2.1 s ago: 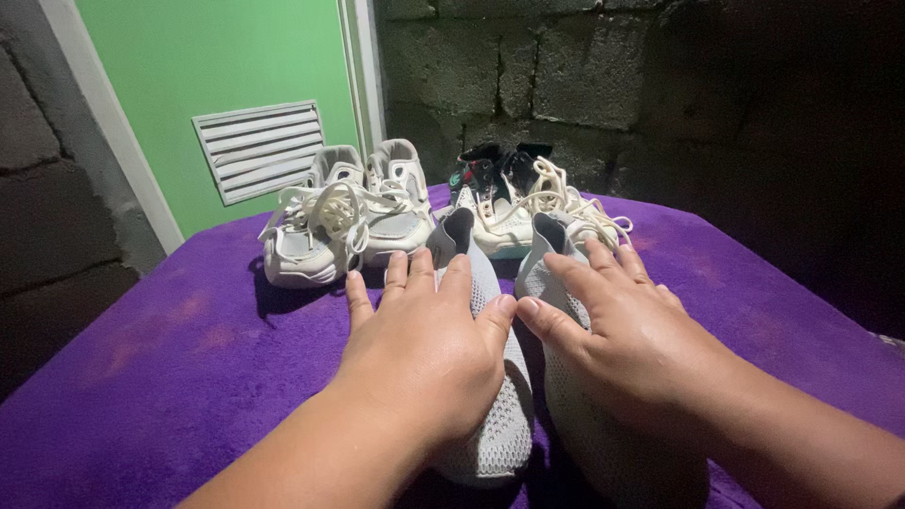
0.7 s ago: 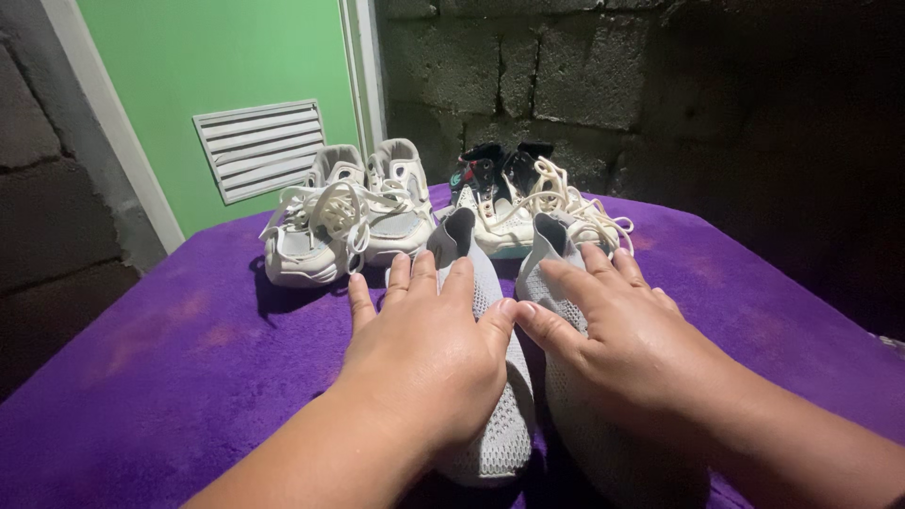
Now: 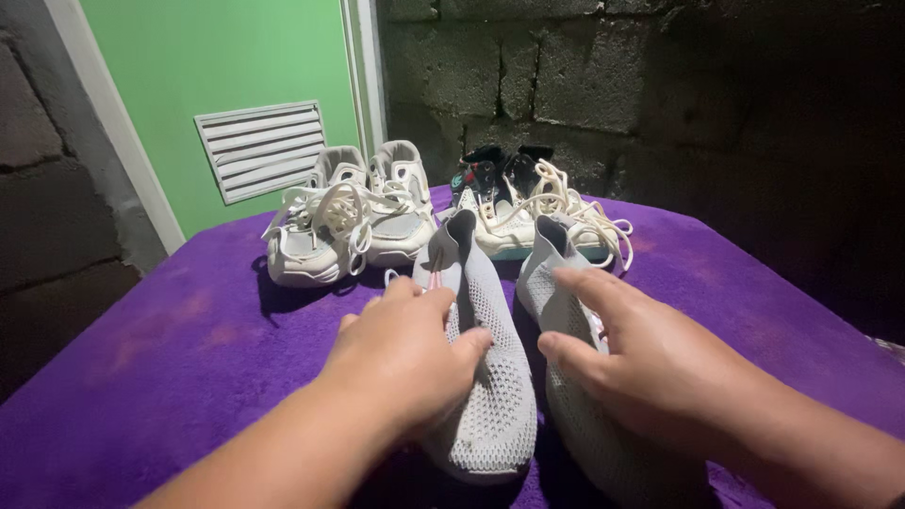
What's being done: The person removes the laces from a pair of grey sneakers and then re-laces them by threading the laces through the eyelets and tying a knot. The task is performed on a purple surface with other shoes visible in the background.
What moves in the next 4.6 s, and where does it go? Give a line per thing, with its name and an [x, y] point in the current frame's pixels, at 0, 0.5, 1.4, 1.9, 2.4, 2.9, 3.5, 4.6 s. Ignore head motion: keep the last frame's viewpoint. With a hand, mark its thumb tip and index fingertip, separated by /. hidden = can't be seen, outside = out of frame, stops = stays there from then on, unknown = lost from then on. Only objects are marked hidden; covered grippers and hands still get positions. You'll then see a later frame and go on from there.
grey knit sneaker with pink stripes: [484, 353] [455, 361] stops
grey shoelace: [392, 279] [406, 388] [479, 301] [501, 308] [475, 322] [503, 275] [488, 288] [495, 270]
left hand: [479, 339]/[440, 301] [417, 331]/[421, 308] [419, 267]/[423, 312] [476, 296]/[466, 309] [436, 354]/[425, 355] [479, 254]/[483, 276] [439, 267]/[449, 292] [465, 268]/[473, 287]
right hand: [536, 340]/[544, 267] [558, 341]/[554, 286] [605, 282]/[592, 265] [517, 290]/[518, 296] [514, 361]/[503, 326] [526, 291]/[520, 297] [566, 292]/[563, 295] [503, 290]/[505, 298]

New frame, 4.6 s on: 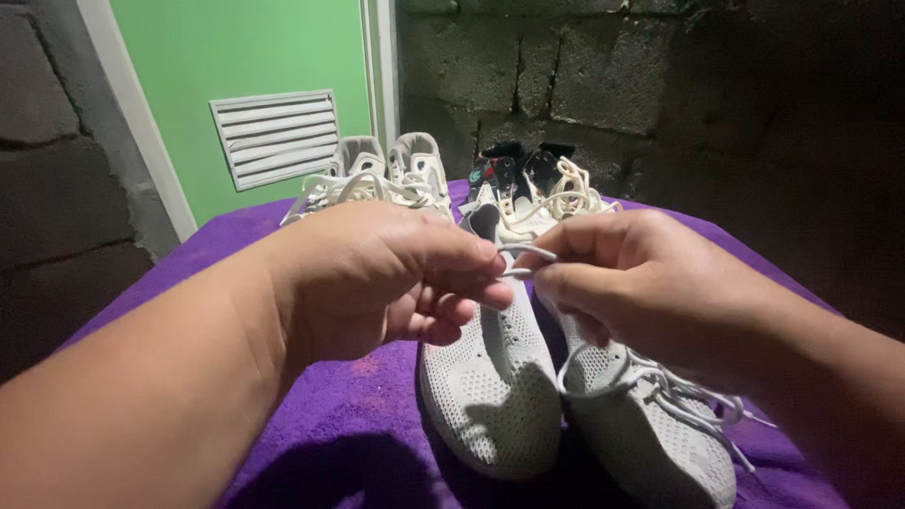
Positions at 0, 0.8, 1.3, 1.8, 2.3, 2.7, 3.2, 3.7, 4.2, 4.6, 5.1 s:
grey shoelace: [520, 260] [514, 248] [517, 260] [526, 237] [527, 262] [517, 298] [467, 288] [501, 307] [504, 358] [556, 396] [537, 422]
left hand: [492, 257]/[498, 276] [496, 254]/[505, 233] [522, 239]/[528, 247] [415, 188]/[463, 199] [486, 261]/[495, 273] [499, 271]/[498, 286] [454, 281]/[451, 301] [497, 202]/[499, 209] [494, 214]/[494, 214] [493, 360]/[507, 281] [475, 328]/[472, 317]
right hand: [528, 281]/[528, 290] [540, 254]/[529, 269] [531, 261]/[529, 282] [535, 266]/[532, 303] [586, 249]/[564, 257] [579, 256]/[559, 264] [591, 279]/[587, 283] [528, 220]/[486, 216] [518, 222]/[545, 257] [559, 222]/[598, 237] [567, 275]/[595, 305]

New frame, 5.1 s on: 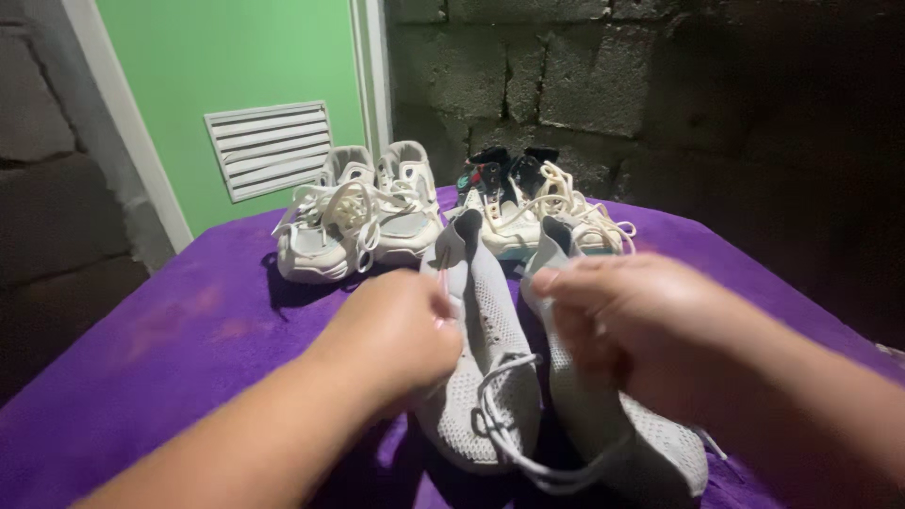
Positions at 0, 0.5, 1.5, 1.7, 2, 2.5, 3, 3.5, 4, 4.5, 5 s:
grey knit sneaker with pink stripes: [481, 346] [471, 331] [475, 342] [466, 341] [481, 340] [472, 351] [470, 354] [472, 361] [476, 365] stops
grey shoelace: [516, 424] [491, 347] [498, 355] [490, 359] [523, 431] [537, 313] [534, 319] [531, 318] [530, 347] [522, 342] [517, 325]
left hand: [455, 334]/[453, 323] [451, 337]/[438, 314] [469, 330]/[455, 280] [481, 287]/[478, 292] [473, 329]/[461, 286] [494, 300]/[492, 309] [489, 304]/[481, 301] [496, 311]/[489, 319] [483, 363]/[475, 302] [501, 331]/[489, 308] [493, 309]/[487, 316]
right hand: [542, 279]/[569, 307] [489, 298]/[493, 322] [516, 298]/[516, 313] [507, 303]/[505, 325] [516, 372]/[534, 406] [518, 331]/[524, 361] [523, 340]/[528, 355] [512, 347]/[516, 355] [509, 354]/[516, 361] [511, 354]/[507, 359] [518, 344]/[525, 360]

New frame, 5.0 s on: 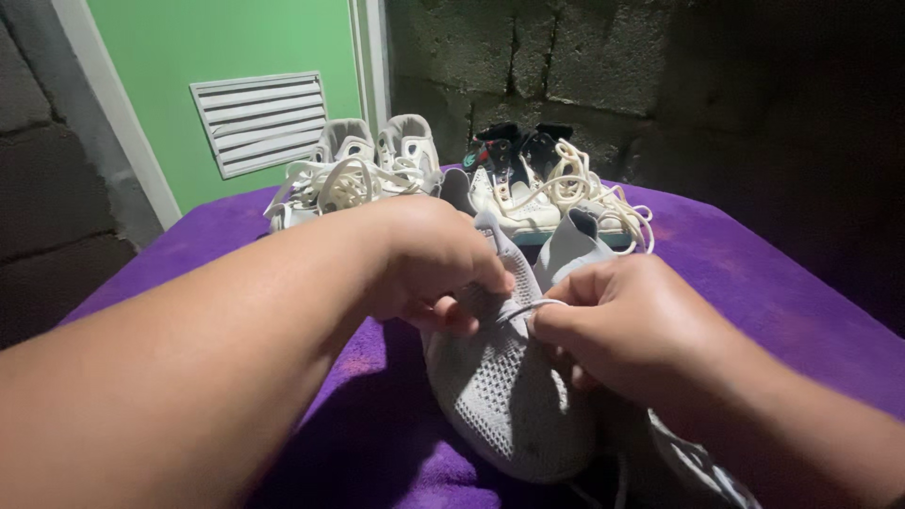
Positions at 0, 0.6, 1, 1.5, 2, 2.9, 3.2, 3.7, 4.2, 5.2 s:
grey knit sneaker with pink stripes: [498, 342] [499, 337] [494, 331] [494, 337] [495, 338] [487, 341] [488, 341] [497, 346] [497, 349] [495, 361]
grey shoelace: [534, 305] [538, 297] [528, 313] [525, 309] [534, 311] [527, 316] [529, 318] [537, 328] [539, 298] [506, 341]
left hand: [509, 288]/[502, 295] [515, 277]/[512, 277] [517, 284]/[509, 283] [506, 282]/[501, 283] [508, 285]/[503, 290] [488, 299]/[514, 297] [494, 313]/[521, 298] [503, 294]/[495, 278] [515, 297]/[502, 288] [506, 305]/[503, 281]
right hand: [534, 325]/[541, 342] [522, 323]/[530, 348] [533, 328]/[533, 342] [524, 322]/[541, 335] [531, 321]/[528, 324] [521, 327]/[526, 319] [533, 336]/[530, 329] [545, 349]/[546, 344] [544, 318]/[544, 329] [520, 309]/[542, 337]

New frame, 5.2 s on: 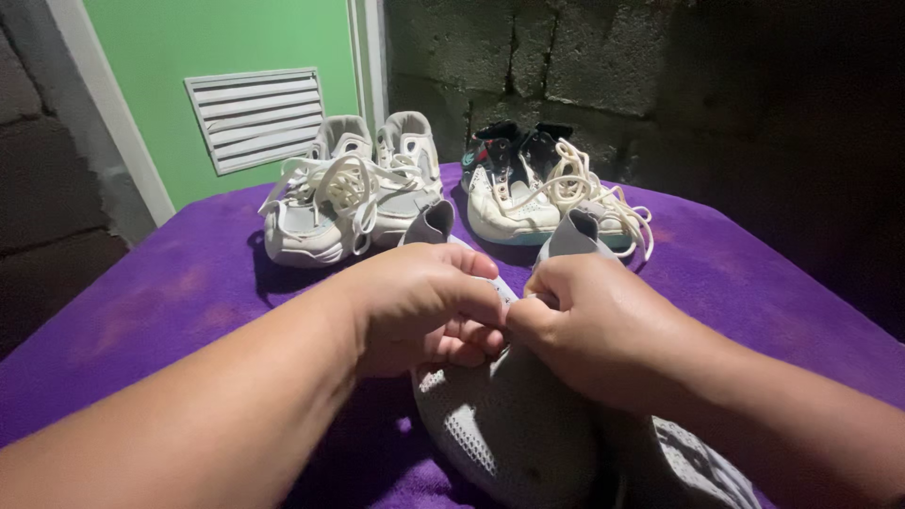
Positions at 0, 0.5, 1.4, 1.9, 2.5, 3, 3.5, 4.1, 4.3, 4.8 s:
grey knit sneaker with pink stripes: [495, 368] [495, 367] [510, 363] [503, 370] [500, 373] [504, 369] [498, 365] [477, 346] [477, 343] [487, 345]
grey shoelace: [506, 346] [534, 299] [564, 302] [539, 311] [527, 340] [530, 336] [527, 341] [502, 288] [498, 315] [526, 318]
left hand: [507, 310]/[503, 284] [508, 323]/[502, 269] [526, 311]/[527, 292] [508, 311]/[508, 283] [510, 310]/[503, 279] [513, 305]/[518, 290] [525, 314]/[526, 313] [462, 195]/[469, 201] [458, 251]/[450, 265] [479, 234]/[477, 244]
right hand: [521, 313]/[543, 343] [542, 324]/[541, 323] [558, 314]/[540, 296] [529, 334]/[526, 323] [547, 358]/[541, 347] [551, 340]/[549, 322] [539, 340]/[538, 323] [516, 357]/[528, 328] [521, 363]/[532, 328] [536, 358]/[543, 348]

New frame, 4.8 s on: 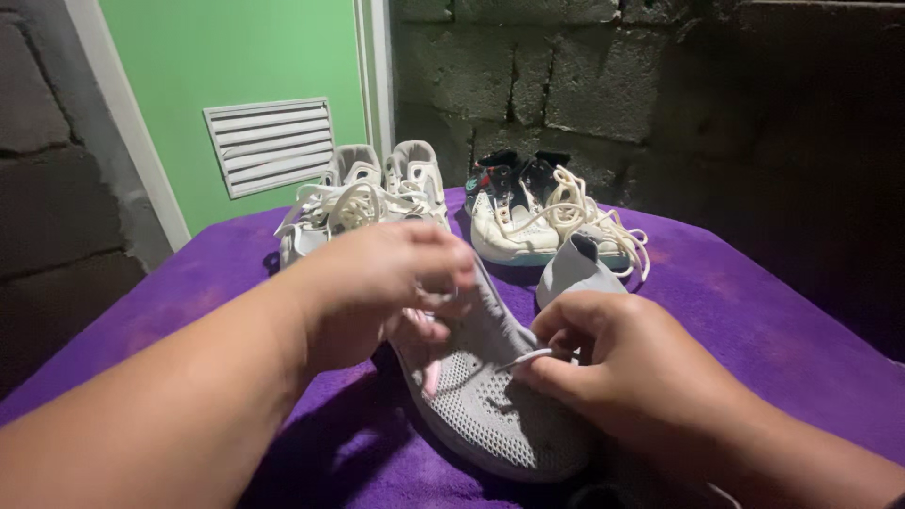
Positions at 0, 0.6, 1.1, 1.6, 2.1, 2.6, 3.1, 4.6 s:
grey knit sneaker with pink stripes: [484, 365] [480, 363] [480, 363] [480, 363] [477, 367] [478, 374] [461, 383] [445, 375]
grey shoelace: [520, 339] [528, 320] [509, 320] [494, 321] [493, 330] [508, 334] [499, 330] [496, 316]
left hand: [475, 261]/[474, 270] [492, 290]/[486, 306] [441, 219]/[450, 219] [398, 272]/[345, 223] [453, 328]/[430, 300] [451, 353]/[434, 345] [466, 329]/[466, 336] [456, 366]/[446, 354]
right hand: [530, 378]/[537, 368] [556, 304]/[546, 313] [552, 302]/[549, 316] [536, 321]/[530, 329] [518, 353]/[508, 368] [528, 348]/[521, 356] [503, 397]/[502, 391] [474, 396]/[481, 406]

